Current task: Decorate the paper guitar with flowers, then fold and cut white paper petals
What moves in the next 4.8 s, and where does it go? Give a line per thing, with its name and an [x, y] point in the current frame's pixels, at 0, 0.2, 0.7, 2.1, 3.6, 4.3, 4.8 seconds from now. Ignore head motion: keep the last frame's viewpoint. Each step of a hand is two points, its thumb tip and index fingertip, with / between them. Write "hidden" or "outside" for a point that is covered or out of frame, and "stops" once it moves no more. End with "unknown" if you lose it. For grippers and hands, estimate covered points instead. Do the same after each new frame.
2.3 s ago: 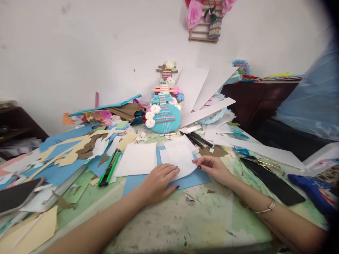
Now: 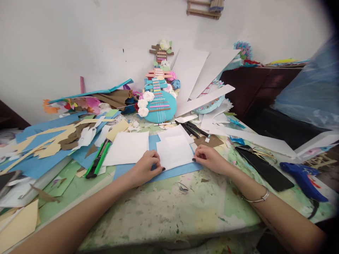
left hand: [163, 167]/[159, 172] [163, 167]/[159, 172] [163, 166]/[157, 169] [160, 167]/[172, 160] [174, 176]/[180, 166] [161, 179]/[164, 174] [155, 177]/[157, 179]
right hand: [194, 158]/[197, 161] [194, 158]/[198, 161] [193, 158]/[198, 160] [194, 158]/[198, 160] [186, 179]/[181, 167] [188, 178]/[188, 164] [189, 178]/[189, 164]

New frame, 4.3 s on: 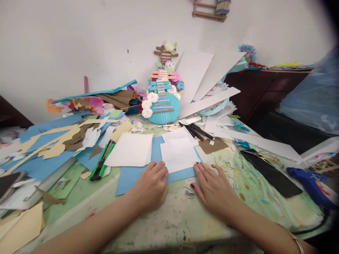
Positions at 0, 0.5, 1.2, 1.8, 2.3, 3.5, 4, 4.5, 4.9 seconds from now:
white paper square: [179, 155] [179, 156] [179, 156] [178, 150] [182, 140] stops
white paper square: [130, 150] [130, 150] [130, 150] [130, 150] [130, 150] [138, 150] [167, 158] [171, 159] [170, 160]
left hand: [166, 182]/[169, 177] [160, 180]/[162, 182] [161, 178]/[161, 184] [132, 144]/[137, 142] [135, 147]/[131, 145] [158, 159]/[158, 161] [170, 175]/[172, 170] [165, 177]/[165, 181] [162, 178]/[155, 182]
right hand: [194, 182]/[193, 167] [195, 182]/[194, 167] [203, 175]/[201, 165] [188, 140]/[190, 134] [191, 134]/[192, 129] [180, 169]/[172, 155] [188, 165]/[182, 167] [196, 168]/[192, 169] [193, 167]/[189, 163]

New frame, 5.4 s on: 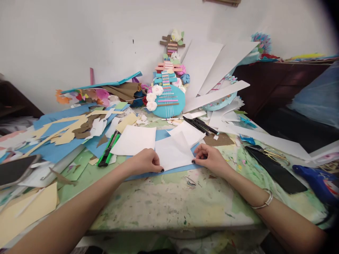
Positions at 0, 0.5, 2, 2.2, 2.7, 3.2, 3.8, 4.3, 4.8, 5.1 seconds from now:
white paper square: [174, 152] [174, 152] [174, 152] [174, 152] [173, 153] [174, 154] [173, 154] [173, 154] [173, 152] [186, 134]
left hand: [163, 169]/[155, 172] [164, 170]/[158, 168] [160, 169]/[175, 172] [164, 175]/[167, 176] [170, 189]/[171, 182] [176, 185]/[175, 167] [175, 187]/[173, 169] [175, 188]/[172, 169] [172, 186]/[167, 163] [169, 185]/[163, 165]
right hand: [194, 161]/[196, 155] [194, 162]/[196, 154] [193, 161]/[198, 155] [193, 161]/[198, 156] [194, 167]/[190, 170] [184, 189]/[173, 176] [196, 181]/[194, 167] [193, 177]/[191, 170] [188, 147]/[190, 149] [199, 130]/[200, 132]

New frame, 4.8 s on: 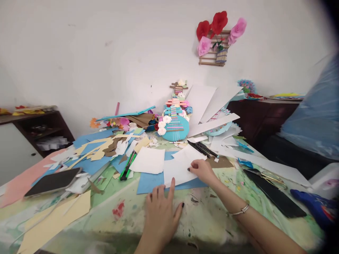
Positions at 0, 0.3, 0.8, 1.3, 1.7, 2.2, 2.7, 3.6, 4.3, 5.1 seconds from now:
white paper square: [179, 170] [189, 155] [189, 156] [186, 150] [183, 145] stops
white paper square: [148, 160] [148, 160] [148, 160] [148, 160] [148, 160] [148, 160] [151, 159] [183, 166] stops
stack of folded white papers: [191, 155] [191, 155] [189, 159] [186, 152] [183, 147] stops
left hand: [178, 200]/[174, 179] [175, 199]/[171, 181] [176, 201]/[171, 184] [177, 200]/[171, 184] [157, 182]/[161, 175] [155, 169]/[158, 172] [156, 158]/[154, 163] [179, 181]/[182, 178] [181, 178]/[182, 179] [176, 173]/[169, 178]
right hand: [192, 167]/[193, 169] [201, 152]/[201, 154] [195, 150]/[196, 149] unknown

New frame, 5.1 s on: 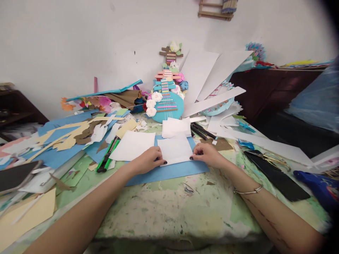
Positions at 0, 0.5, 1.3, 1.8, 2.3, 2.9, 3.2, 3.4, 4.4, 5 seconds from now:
left hand: [167, 160]/[159, 166] [166, 162]/[158, 166] [163, 163]/[174, 158] [166, 163]/[182, 164] [158, 162]/[169, 168] [169, 168]/[171, 169] [171, 177]/[173, 170] [171, 180]/[176, 167] [165, 178]/[171, 164] [167, 174]/[165, 173]
right hand: [191, 157]/[195, 157] [191, 158]/[195, 157] [191, 159]/[198, 156] [191, 159]/[198, 156] [193, 158]/[198, 156] [191, 161]/[185, 161] [183, 177]/[177, 167] [186, 177]/[180, 167] [187, 172]/[190, 158] [196, 155]/[198, 160]

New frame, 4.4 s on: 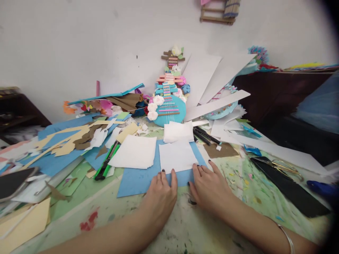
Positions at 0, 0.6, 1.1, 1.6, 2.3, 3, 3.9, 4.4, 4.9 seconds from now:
white paper square: [177, 157] [177, 157] [178, 150] [180, 132] stops
white paper square: [134, 152] [134, 152] [134, 152] [134, 152] [138, 152] [172, 163] [173, 160] stops
left hand: [167, 186]/[173, 171] [169, 183]/[167, 181] [156, 155]/[153, 159] [143, 165]/[144, 163] [154, 156]/[156, 155] [174, 184]/[174, 179] [166, 176]/[159, 180] stops
right hand: [191, 181]/[193, 165] [200, 162]/[202, 168] [193, 143]/[187, 143] [196, 126]/[192, 123] [184, 161]/[177, 147] [194, 164]/[189, 166] [193, 166]/[194, 167] stops

